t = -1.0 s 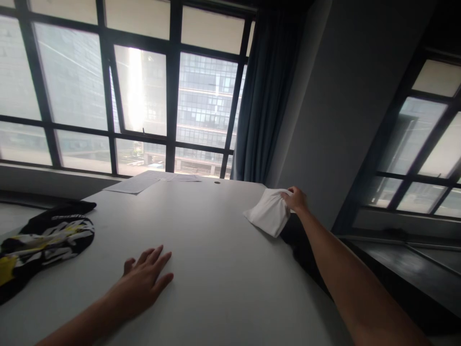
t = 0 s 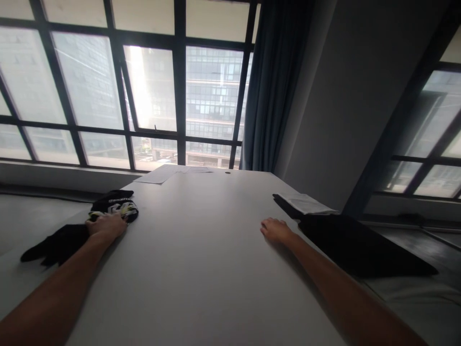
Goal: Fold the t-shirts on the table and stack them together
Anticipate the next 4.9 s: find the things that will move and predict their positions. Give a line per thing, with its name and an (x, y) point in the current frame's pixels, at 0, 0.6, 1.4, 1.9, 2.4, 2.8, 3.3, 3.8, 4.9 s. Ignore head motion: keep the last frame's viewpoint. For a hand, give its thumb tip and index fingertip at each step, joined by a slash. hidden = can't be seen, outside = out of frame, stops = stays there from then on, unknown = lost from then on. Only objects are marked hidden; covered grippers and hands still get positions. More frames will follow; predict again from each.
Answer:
black t-shirt with white and yellow print: (90, 227) (215, 235) (216, 233) (221, 225) (209, 252) (213, 256) (204, 247) (210, 247) (215, 238)
left hand: (134, 214)/(128, 220) (195, 231)/(194, 219) (170, 238)/(176, 227) (174, 222)/(173, 222) (146, 196)/(147, 196) (192, 239)/(187, 228) (143, 268)/(164, 227) (176, 234)/(188, 216) (190, 221)/(184, 207)
right hand: (261, 229)/(261, 228) (256, 232)/(250, 221) (264, 224)/(262, 225) (264, 229)/(262, 230) (278, 219)/(279, 224) (272, 223)/(270, 226) (272, 228)/(277, 226) (278, 230)/(278, 230) (251, 228)/(257, 217)

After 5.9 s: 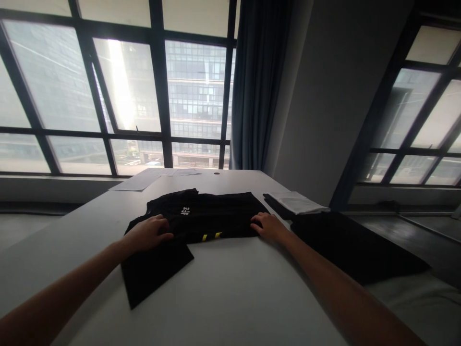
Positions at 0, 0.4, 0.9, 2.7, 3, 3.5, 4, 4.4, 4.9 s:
black t-shirt with white and yellow print: (200, 220) (203, 227) (206, 243) (203, 229) (204, 231) (204, 244) stops
left hand: (171, 235)/(169, 230) (139, 273)/(134, 272) (113, 280)/(135, 263) unknown
right hand: (252, 224)/(252, 222) (277, 240)/(275, 239) (303, 264)/(294, 256) (278, 224)/(279, 224) (278, 237)/(275, 223) (299, 250)/(288, 239) (292, 247)/(285, 236) (285, 249)/(286, 240) (285, 235)/(286, 233)

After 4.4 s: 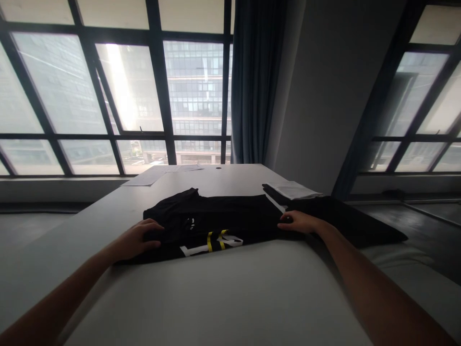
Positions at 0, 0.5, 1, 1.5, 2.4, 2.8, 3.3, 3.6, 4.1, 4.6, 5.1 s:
left hand: (160, 241)/(163, 232) (152, 199)/(152, 200) (158, 230)/(157, 218) (140, 227)/(142, 225) (173, 233)/(177, 227) (187, 192)/(183, 193) (186, 190)/(185, 188) (174, 177)/(174, 175) (156, 217)/(156, 218) (147, 219)/(144, 230) (168, 233)/(169, 222)
right hand: (278, 227)/(280, 221) (278, 216)/(279, 215) (274, 219)/(275, 218) (277, 214)/(275, 212) (255, 222)/(253, 217) (254, 203)/(253, 197) (255, 204)/(253, 199) (262, 198)/(258, 196) (279, 218)/(273, 215) (289, 225)/(281, 223) (259, 224)/(257, 215)

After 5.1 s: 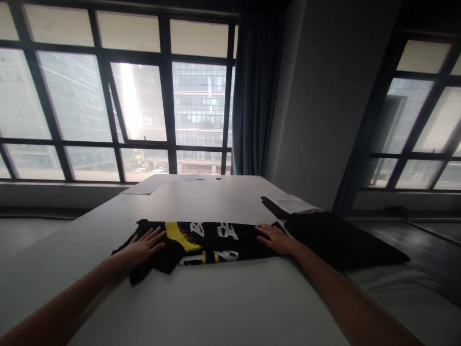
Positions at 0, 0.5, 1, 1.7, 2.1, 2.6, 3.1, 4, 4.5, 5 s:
black t-shirt with white and yellow print: (205, 244) (203, 244) (203, 244) (204, 246) (219, 251) (206, 248) (201, 239) (208, 233) (207, 238) (208, 242)
left hand: (163, 245)/(165, 232) (155, 224)/(151, 220) (169, 222)/(167, 217) (158, 255)/(167, 240) (170, 222)/(173, 216) (168, 216)/(169, 216) unknown
right hand: (256, 239)/(255, 229) (257, 238)/(256, 228) (256, 235)/(254, 226) (264, 235)/(261, 235) (264, 262)/(265, 261) (207, 219)/(211, 218) (203, 203)/(199, 203) (209, 205)/(211, 202) (217, 249)/(216, 247) (231, 271)/(220, 267)

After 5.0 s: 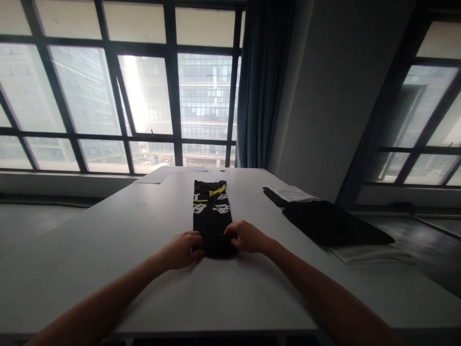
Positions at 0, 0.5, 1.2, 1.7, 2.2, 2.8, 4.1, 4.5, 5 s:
black t-shirt with white and yellow print: (214, 219) (213, 219) (211, 224) (213, 225) (212, 225) (210, 227) (211, 226) (212, 228) (207, 222)
left hand: (202, 254)/(204, 253) (193, 248)/(196, 250) (181, 267)/(195, 252) (189, 244)/(198, 244) (192, 242)/(198, 243) (195, 235)/(195, 220) (187, 231)/(196, 228) (191, 229)/(197, 230) (190, 224)/(194, 222)
right hand: (233, 242)/(225, 239) (245, 247)/(234, 242) (246, 242)/(230, 238) (240, 245)/(225, 240) (239, 242)/(230, 244) (226, 228)/(226, 219) (236, 227)/(227, 222) (235, 231)/(226, 228) (230, 240)/(219, 228)

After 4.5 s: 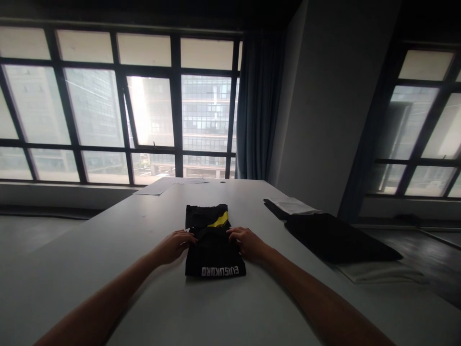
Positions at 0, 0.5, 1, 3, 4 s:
left hand: (191, 243)/(197, 244) (190, 237)/(194, 235) (190, 239)/(195, 239) (190, 230)/(187, 222) (192, 234)/(191, 227)
right hand: (236, 245)/(227, 242) (232, 255)/(220, 242) (229, 236)/(226, 236) (217, 221)/(223, 221) unknown

